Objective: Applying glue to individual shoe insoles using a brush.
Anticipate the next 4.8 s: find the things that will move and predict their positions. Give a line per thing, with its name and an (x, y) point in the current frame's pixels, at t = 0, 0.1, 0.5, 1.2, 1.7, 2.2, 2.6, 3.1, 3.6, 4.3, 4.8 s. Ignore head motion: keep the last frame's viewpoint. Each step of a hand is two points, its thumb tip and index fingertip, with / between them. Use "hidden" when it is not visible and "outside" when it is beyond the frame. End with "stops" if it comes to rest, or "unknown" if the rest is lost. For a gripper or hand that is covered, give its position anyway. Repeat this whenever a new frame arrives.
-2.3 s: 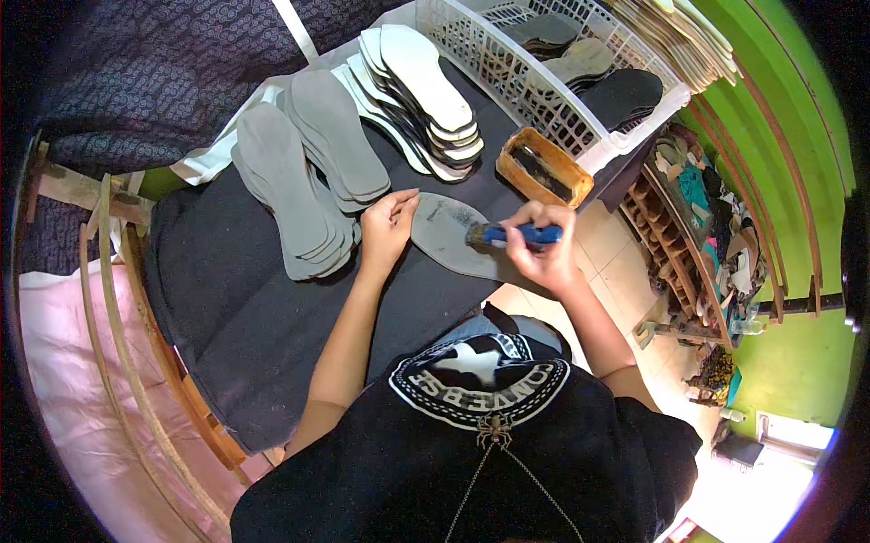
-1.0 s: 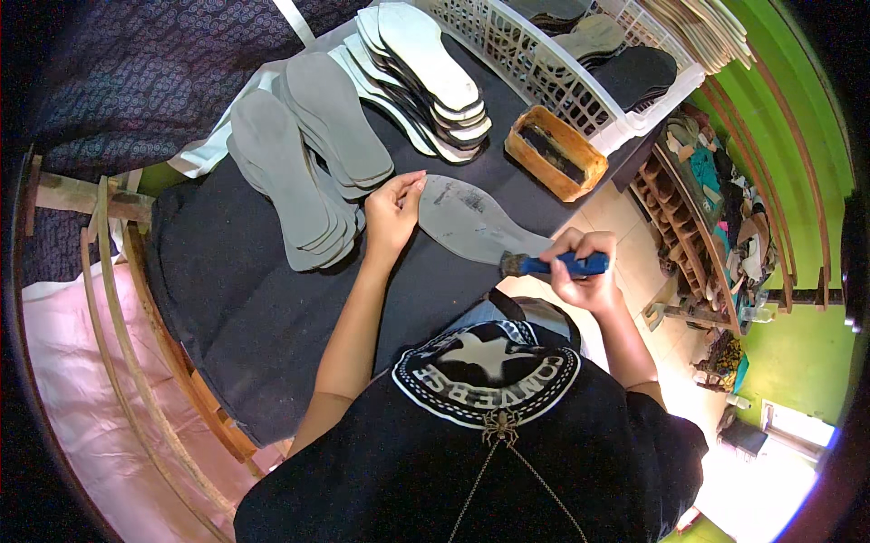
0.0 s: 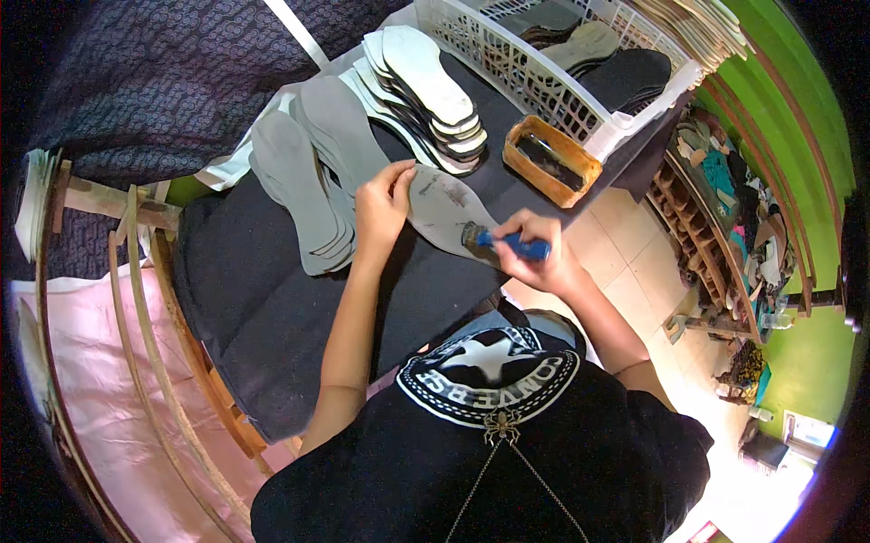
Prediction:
blue-handled glue brush: (503, 243) (512, 260) (480, 219) (492, 218) (478, 190) (531, 212) (556, 231) (486, 223) (500, 246) (525, 281) (535, 264)
gray insole with dark smudges: (465, 227) (456, 219) (450, 211) (452, 209) (452, 212) (453, 213) (456, 215) (449, 213) (453, 212) stops
left hand: (410, 174)/(408, 167) (400, 159)/(399, 153) (397, 155)/(398, 151) stops
right hand: (495, 253)/(524, 232) (502, 270)/(524, 254) (471, 220)/(498, 195) (483, 219)/(507, 200) (460, 195)/(476, 168) (510, 212)/(528, 189) (553, 221)/(577, 207) (471, 225)/(490, 200) (485, 244)/(501, 223) (519, 285)/(537, 278) (533, 255)/(554, 252)

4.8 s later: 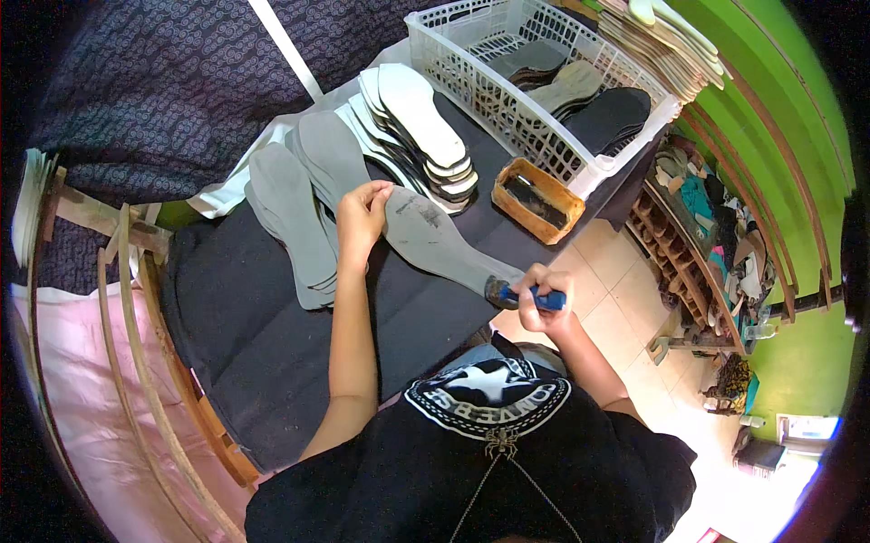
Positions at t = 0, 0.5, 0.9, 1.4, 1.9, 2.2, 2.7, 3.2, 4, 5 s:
blue-handled glue brush: (523, 296) (525, 286) (538, 283) (553, 283) (537, 273) (565, 269) (528, 255) (549, 260) (559, 199) (561, 213)
gray insole with dark smudges: (447, 251) (443, 250) (441, 250) (442, 250) (442, 250) (443, 249) (443, 250) (445, 248) (443, 209) outside
left hand: (386, 190)/(387, 189) (386, 190)/(387, 189) (383, 190)/(385, 187) (384, 190)/(387, 189) (382, 190)/(384, 189) (384, 188)/(385, 184) (382, 187)/(382, 184) (381, 186)/(382, 184) (350, 143)/(351, 136) outside
right hand: (522, 287)/(542, 284) (522, 275)/(540, 272) (532, 271)/(552, 268) (540, 277)/(554, 266) (530, 265)/(549, 255) (555, 261)/(570, 251) (521, 245)/(542, 235) (548, 249)/(569, 244) (573, 204)/(587, 197) (649, 23)/(643, 23)

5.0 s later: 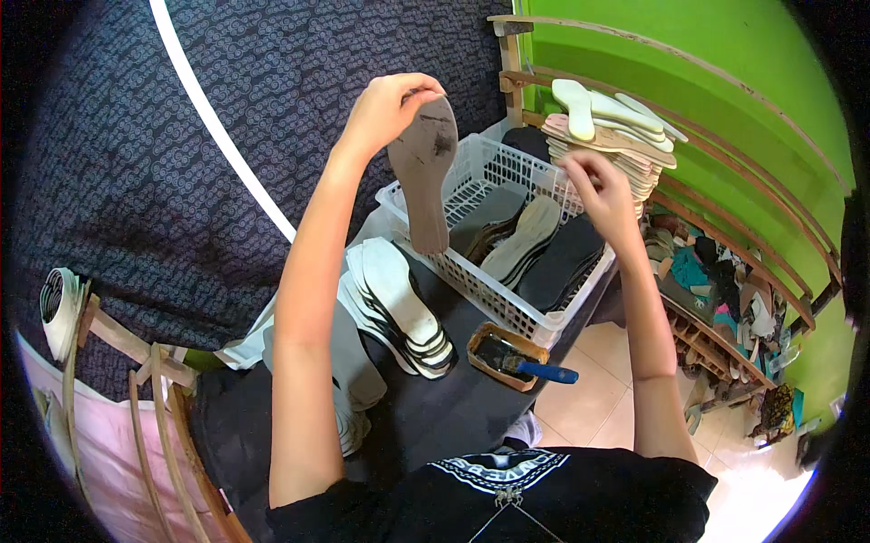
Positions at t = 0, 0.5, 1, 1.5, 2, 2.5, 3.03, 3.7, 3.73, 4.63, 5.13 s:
gray insole with dark smudges: (421, 170) (428, 165) (443, 148) (455, 194) (454, 207) stops
plain gray insole: (292, 372) (292, 372) (292, 372) (292, 372) (292, 372) (292, 372) (292, 372) (292, 372) (292, 372) (321, 369) (427, 388)
left hand: (433, 94)/(438, 89) (447, 98)/(453, 93) (413, 85)/(410, 81) (390, 174)/(394, 171) (390, 174)/(400, 171) (391, 173)/(401, 172) (354, 201)/(372, 191) (258, 373)/(264, 355) (257, 375)/(263, 357) (272, 355)/(278, 342) (371, 350)/(385, 348)
right hand: (569, 167)/(566, 166) (463, 109)/(468, 104) (491, 101)/(495, 103) (490, 169)/(493, 171) (486, 182)/(491, 177) (491, 180)/(493, 178) (460, 178)/(468, 173) (300, 378)/(316, 345) (298, 383)/(315, 347) (344, 394)/(344, 351) (449, 416)/(450, 381)

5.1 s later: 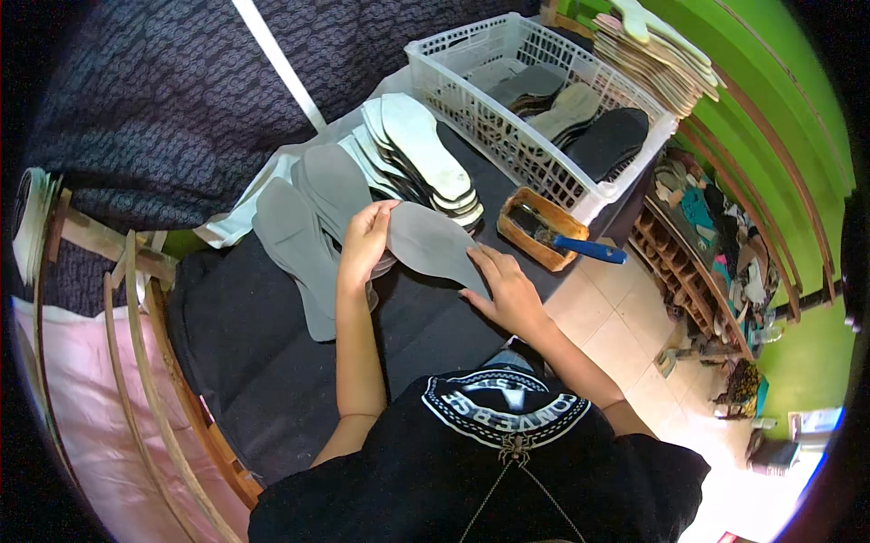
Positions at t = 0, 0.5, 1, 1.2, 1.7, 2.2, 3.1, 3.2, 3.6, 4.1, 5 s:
blue-handled glue brush: (564, 242) (564, 242) (564, 242) (564, 242) (557, 244) (561, 241) (586, 240) (587, 240) (589, 237) (595, 243) (444, 321)
plain gray insole: (450, 257) (454, 296) (463, 289) (463, 289) (460, 286) (465, 288) (461, 282) (460, 282) (471, 291) (478, 297) (479, 293)
left hand: (388, 208)/(402, 209) (421, 261)/(419, 274) (404, 270)/(403, 252) (378, 277)/(390, 260) (357, 288)/(394, 264) (373, 286)/(395, 273) (377, 297)/(385, 278) (375, 297)/(385, 277) (370, 292)/(377, 276) (394, 283)/(403, 269) (398, 285)/(411, 271)
right hand: (471, 293)/(478, 251) (484, 308)/(464, 277) (621, 280)/(646, 262) (609, 259)/(632, 242) (581, 260)/(586, 246) (594, 257)/(597, 243) (617, 260)/(620, 246) (617, 257)/(621, 244) (624, 255)/(628, 242) (627, 259)/(639, 252) (441, 334)/(455, 309)

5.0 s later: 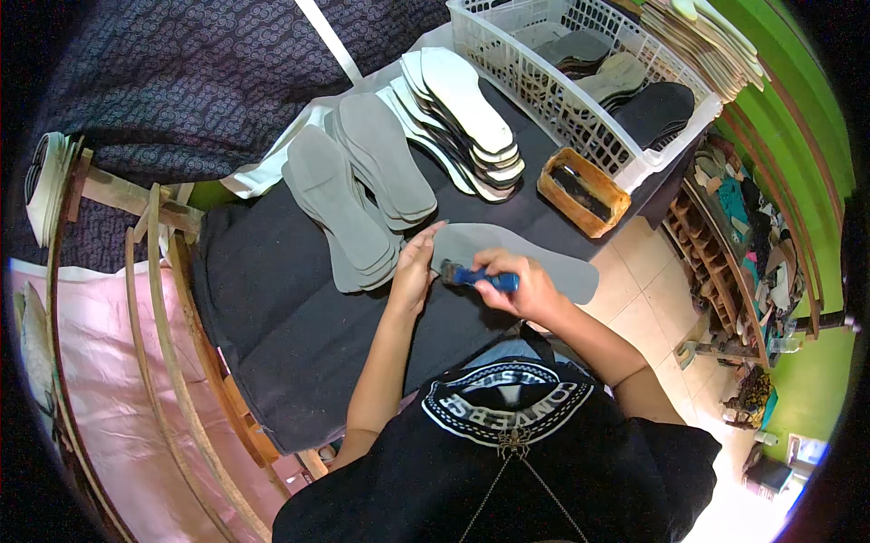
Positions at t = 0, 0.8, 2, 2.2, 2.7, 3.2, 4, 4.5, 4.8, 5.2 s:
blue-handled glue brush: (477, 277) (507, 293) (524, 262) (484, 273) (496, 279) (485, 258) (531, 254) (516, 261) (536, 237) (542, 250)
right hand: (473, 290)/(490, 264) (498, 295)/(513, 279) (510, 253)/(525, 249) (488, 273)/(502, 266) (501, 275)/(513, 269) (495, 257)/(511, 244) (532, 242)/(550, 232) (515, 255)/(540, 242) (518, 233)/(541, 214) (531, 238)/(555, 224)

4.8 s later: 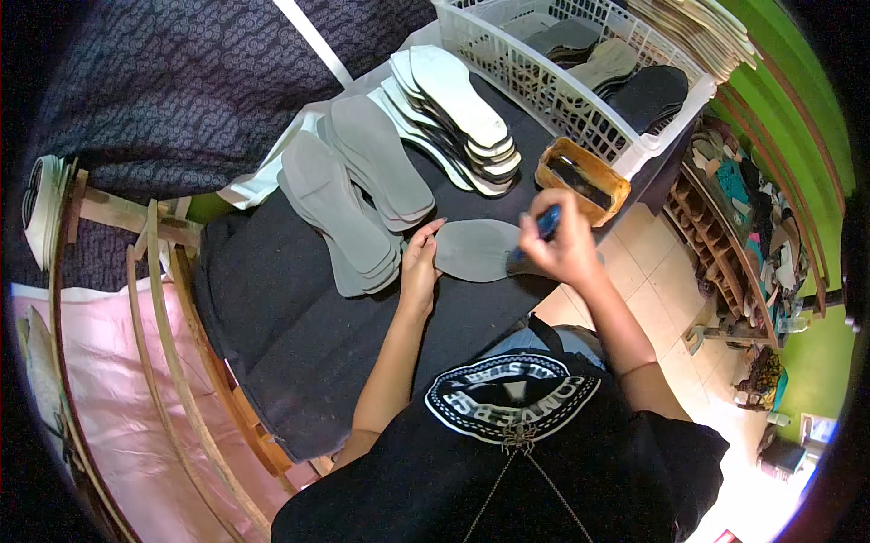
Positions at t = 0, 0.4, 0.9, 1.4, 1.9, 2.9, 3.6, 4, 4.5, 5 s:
blue-handled glue brush: (540, 229) (546, 243) (518, 238) (494, 238) (491, 219) (540, 211) (542, 213) (555, 239) (480, 246) (484, 250)
right hand: (520, 226)/(543, 206) (534, 231)/(558, 215) (509, 233)/(531, 213) (486, 234)/(507, 210) (476, 221)/(493, 195) (517, 204)/(535, 186) (519, 208)/(539, 192) (532, 230)/(553, 217) (465, 240)/(482, 224) (468, 247)/(486, 235)

